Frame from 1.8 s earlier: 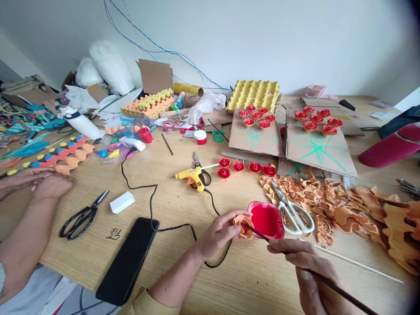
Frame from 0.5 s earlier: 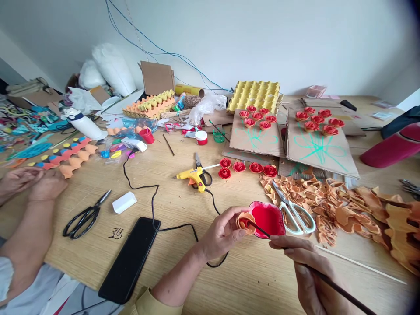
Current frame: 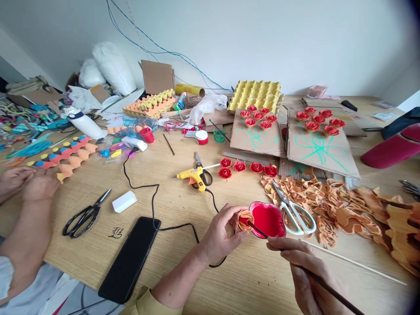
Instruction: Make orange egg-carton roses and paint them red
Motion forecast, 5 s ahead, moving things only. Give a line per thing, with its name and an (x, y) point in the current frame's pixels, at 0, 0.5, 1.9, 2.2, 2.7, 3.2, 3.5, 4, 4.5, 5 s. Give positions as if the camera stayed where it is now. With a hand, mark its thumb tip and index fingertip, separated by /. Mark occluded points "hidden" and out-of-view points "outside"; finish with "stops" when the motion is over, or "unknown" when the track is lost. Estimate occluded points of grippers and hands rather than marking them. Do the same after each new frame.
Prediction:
long dark paintbrush: (304, 269) (293, 269) (331, 253) (321, 260) (321, 268) (319, 268) (323, 264) (320, 266) (337, 257) (319, 246)
left hand: (251, 232)/(250, 211) (250, 231)/(246, 212) (249, 226)/(245, 211) (252, 231)/(250, 216) (258, 241)/(256, 221) (256, 241)/(256, 222) (252, 236)/(253, 220) (250, 233)/(250, 215) (248, 227)/(242, 210) (252, 227)/(245, 210)
right hand: (291, 266)/(279, 258) (282, 273)/(270, 262) (298, 247)/(292, 239) (303, 251)/(298, 251) (291, 252)/(283, 251) (295, 254)/(285, 254) (298, 252)/(291, 250) (297, 254)/(292, 253) (294, 245)/(291, 239) (282, 240)/(277, 235)

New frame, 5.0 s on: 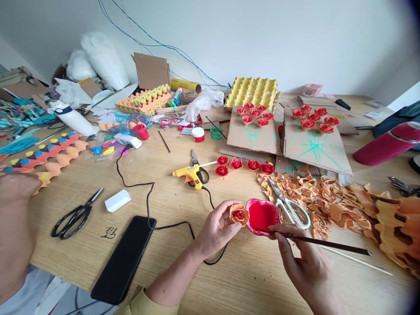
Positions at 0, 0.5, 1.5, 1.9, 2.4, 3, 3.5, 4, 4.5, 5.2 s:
long dark paintbrush: (314, 242) (333, 247) (304, 265) (306, 264) (324, 259) (327, 249) (328, 247) (331, 238) (314, 232) (316, 261)
left hand: (248, 225)/(242, 207) (247, 225)/(243, 208) (250, 231)/(249, 213) (250, 232)/(252, 217) (250, 233)/(251, 215) (250, 234)/(250, 214) (251, 234)/(250, 214) (244, 227)/(240, 205) (242, 223)/(237, 204) (239, 225)/(245, 209)
right hand: (278, 236)/(273, 232) (292, 241)/(285, 236) (286, 257)/(277, 252) (289, 255)/(279, 252) (291, 245)/(288, 243) (299, 241)/(296, 239) (301, 237)/(295, 236) (298, 232)/(293, 227) (280, 233)/(276, 229) (297, 252)/(287, 249)

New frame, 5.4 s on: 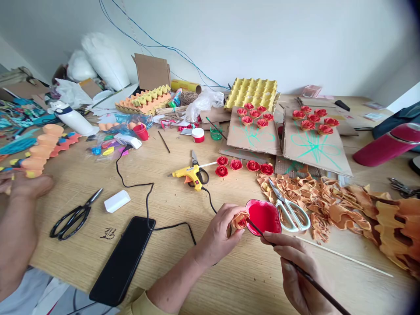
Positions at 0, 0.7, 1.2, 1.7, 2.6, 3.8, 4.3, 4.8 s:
orange egg-carton rose: (240, 220) (241, 221) (241, 220) (242, 222) (242, 223) (241, 222) (238, 219) (234, 213)
long dark paintbrush: (297, 267) (296, 269) (296, 271) (304, 273) (322, 267) (301, 273) (326, 266) (321, 246)
left hand: (239, 227)/(249, 212) (239, 228)/(250, 213) (240, 230)/(248, 211) (244, 232)/(249, 213) (243, 231)/(250, 214) (241, 229)/(248, 213) (242, 229)/(242, 212) (244, 226)/(238, 204)
right hand: (282, 264)/(272, 254) (277, 265)/(267, 253) (280, 269)/(271, 261) (282, 262)/(270, 257) (283, 252)/(276, 249) (276, 261)/(268, 256) (294, 251)/(287, 249) (282, 237)/(274, 232)

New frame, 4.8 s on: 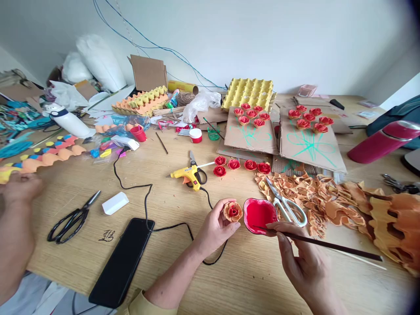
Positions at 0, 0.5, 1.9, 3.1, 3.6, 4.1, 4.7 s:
orange egg-carton rose: (232, 212) (235, 214) (243, 224) (246, 228) (245, 228) (244, 227) (238, 219)
long dark paintbrush: (316, 242) (324, 241) (317, 263) (303, 271) (302, 270) (297, 271) (315, 243)
left hand: (242, 225)/(236, 203) (244, 227)/(239, 207) (243, 233)/(252, 216) (244, 239)/(256, 220) (244, 240)/(254, 219) (243, 239)/(253, 217) (239, 231)/(246, 211)
right hand: (279, 234)/(271, 229) (282, 235)/(275, 229) (291, 252)/(282, 251) (277, 258)/(267, 253) (280, 261)/(271, 256) (280, 269)/(271, 263) (280, 236)/(272, 234)

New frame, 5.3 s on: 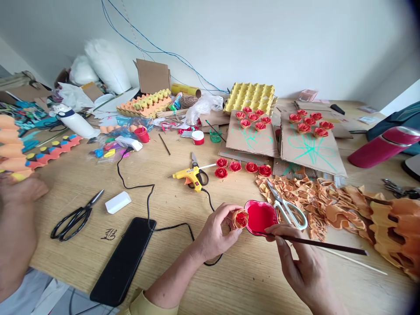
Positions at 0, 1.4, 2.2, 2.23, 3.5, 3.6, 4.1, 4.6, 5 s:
long dark paintbrush: (311, 242) (325, 265) (303, 265) (303, 265) (290, 262) (290, 264) (269, 269) (268, 269) (261, 270)
left hand: (240, 229)/(245, 212) (245, 230)/(242, 209) (245, 236)/(246, 218) (246, 236)/(247, 218) (242, 230)/(243, 213) stops
right hand: (278, 239)/(269, 237) (303, 254)/(291, 254) (283, 253)/(277, 253) (282, 253)/(276, 252) (280, 259)/(275, 257) (276, 261)/(271, 256) (269, 275)/(259, 268) (270, 271)/(256, 265) (268, 283)/(255, 275)

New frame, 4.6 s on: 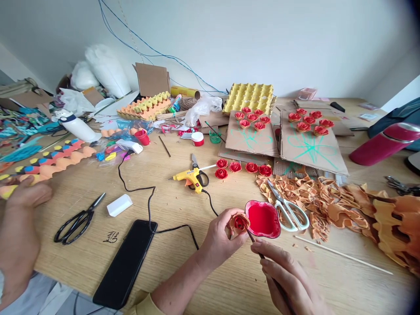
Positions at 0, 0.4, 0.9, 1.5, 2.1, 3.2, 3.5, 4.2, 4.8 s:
orange egg-carton rose: (239, 223) (235, 221) (233, 215) (233, 215) (234, 217) (236, 221) stops
long dark paintbrush: (269, 270) (263, 271) (311, 256) (298, 254) (304, 247) (282, 266) (275, 268) (270, 267) (260, 272)
left hand: (244, 233)/(246, 216) (243, 231)/(241, 211) (243, 228)/(236, 207) (245, 228)/(237, 207) (246, 232)/(237, 210) (242, 230)/(240, 213) stops
right hand: (271, 272)/(257, 266) (269, 284)/(256, 276) (277, 243)/(268, 238) (275, 245)/(263, 240) (278, 245)/(268, 237) (274, 266)/(263, 258) (273, 266)/(261, 259) (271, 268)/(258, 264) (268, 285)/(255, 278)

